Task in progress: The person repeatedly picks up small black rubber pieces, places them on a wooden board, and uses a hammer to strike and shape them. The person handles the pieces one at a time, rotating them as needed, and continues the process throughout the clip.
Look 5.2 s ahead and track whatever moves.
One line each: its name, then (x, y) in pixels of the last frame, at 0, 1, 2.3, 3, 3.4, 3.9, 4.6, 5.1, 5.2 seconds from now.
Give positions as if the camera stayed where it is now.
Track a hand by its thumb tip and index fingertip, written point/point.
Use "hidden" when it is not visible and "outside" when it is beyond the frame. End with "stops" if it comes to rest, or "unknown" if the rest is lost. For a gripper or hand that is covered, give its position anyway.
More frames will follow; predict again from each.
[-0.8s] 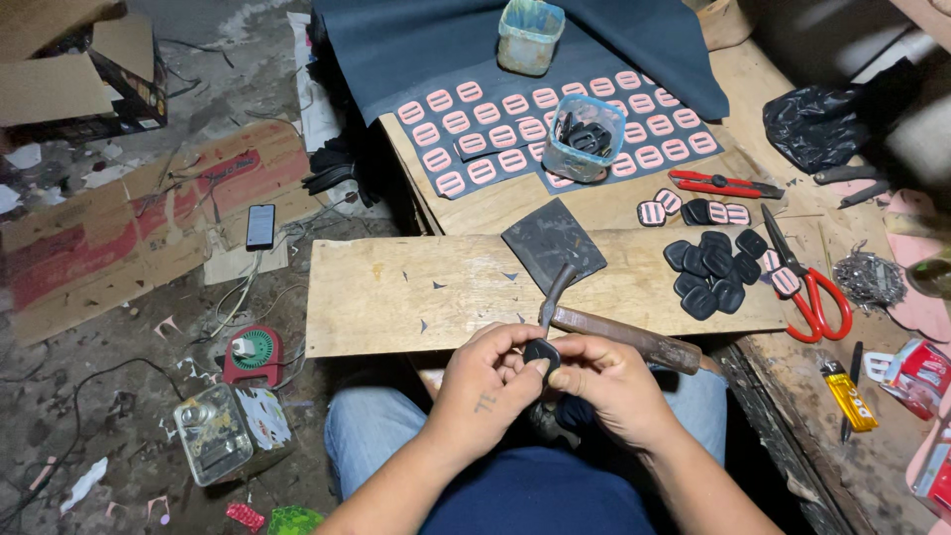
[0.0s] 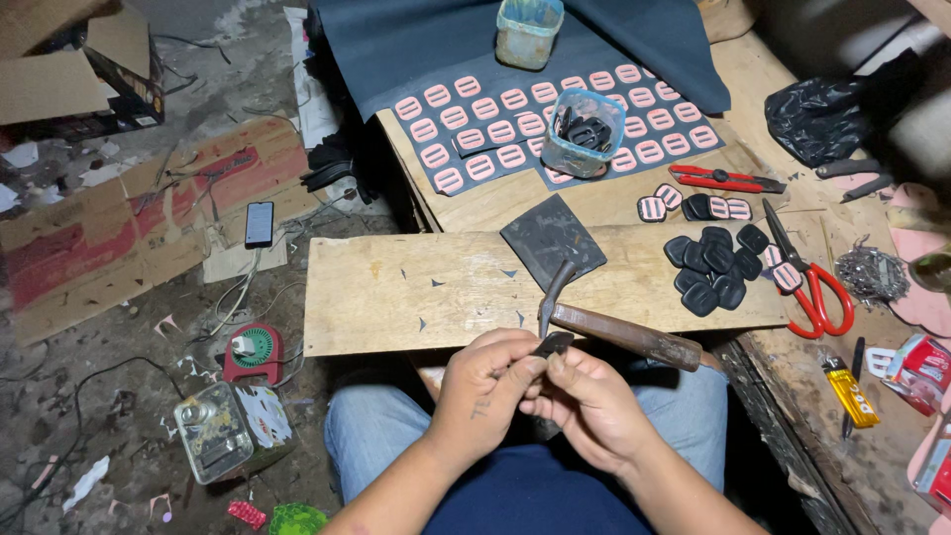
hammer with wooden handle: (597, 325) (597, 325) (595, 316) (580, 324) (567, 329) (574, 342) (625, 378) (576, 412) (574, 418)
small black rubber buckle piece with pink back: (553, 346) (535, 361) (519, 328) (513, 329) (510, 332) (510, 328) (510, 322) (523, 338) (527, 340)
left hand: (536, 364)/(544, 351) (537, 369)/(542, 350) (523, 349)/(522, 328) (520, 348)/(507, 316) (520, 348)/(505, 316) (515, 351)/(503, 311) (504, 330)/(509, 312) (520, 338)/(528, 328) (520, 343)/(530, 337)
right hand: (554, 359)/(531, 360) (557, 374)/(549, 358) (598, 362)/(598, 325) (580, 367)/(572, 330) (567, 373)/(563, 342) (565, 375)/(560, 346) (590, 380)/(591, 365) (559, 413)/(556, 386) (559, 416)/(560, 394)

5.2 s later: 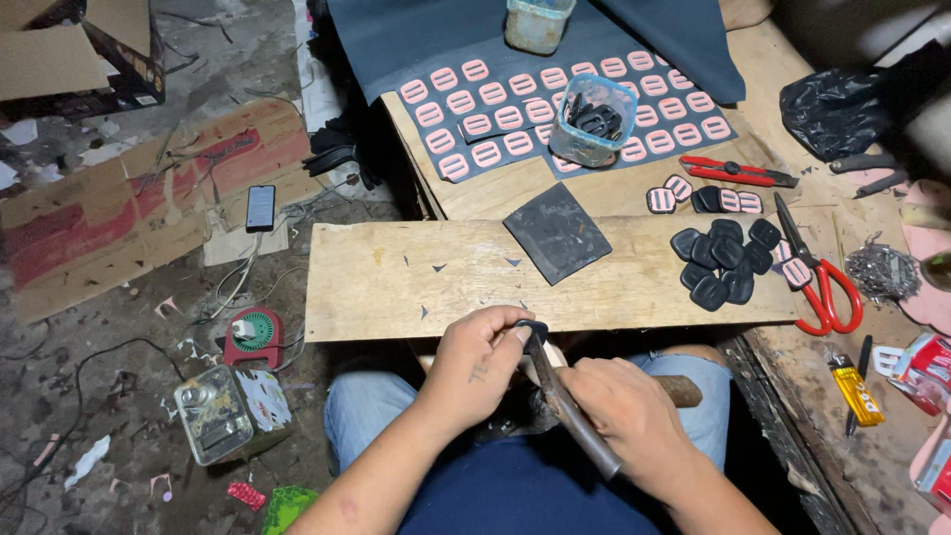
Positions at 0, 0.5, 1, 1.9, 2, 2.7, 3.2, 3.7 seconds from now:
hammer with wooden handle: (576, 412) (582, 410) (579, 416) (589, 422) (607, 425) (582, 334) (601, 304) (619, 369)
small black rubber buckle piece with pink back: (530, 331) (522, 335) (527, 333) (538, 348) (531, 340) (526, 317) (526, 312) (529, 322)
left hand: (524, 334)/(533, 328) (517, 335)/(519, 324) (518, 337)/(525, 325) (523, 348)/(535, 341) (517, 338)/(528, 329) (523, 346)/(523, 329) (518, 328)/(518, 314) (516, 326)/(517, 308)
right hand: (561, 409)/(562, 386) (568, 411)/(564, 380) (557, 416)/(554, 386) (576, 430)/(574, 406) (576, 422)/(581, 400) (567, 352)/(560, 303) (579, 317)/(569, 296) (596, 388)/(590, 350)

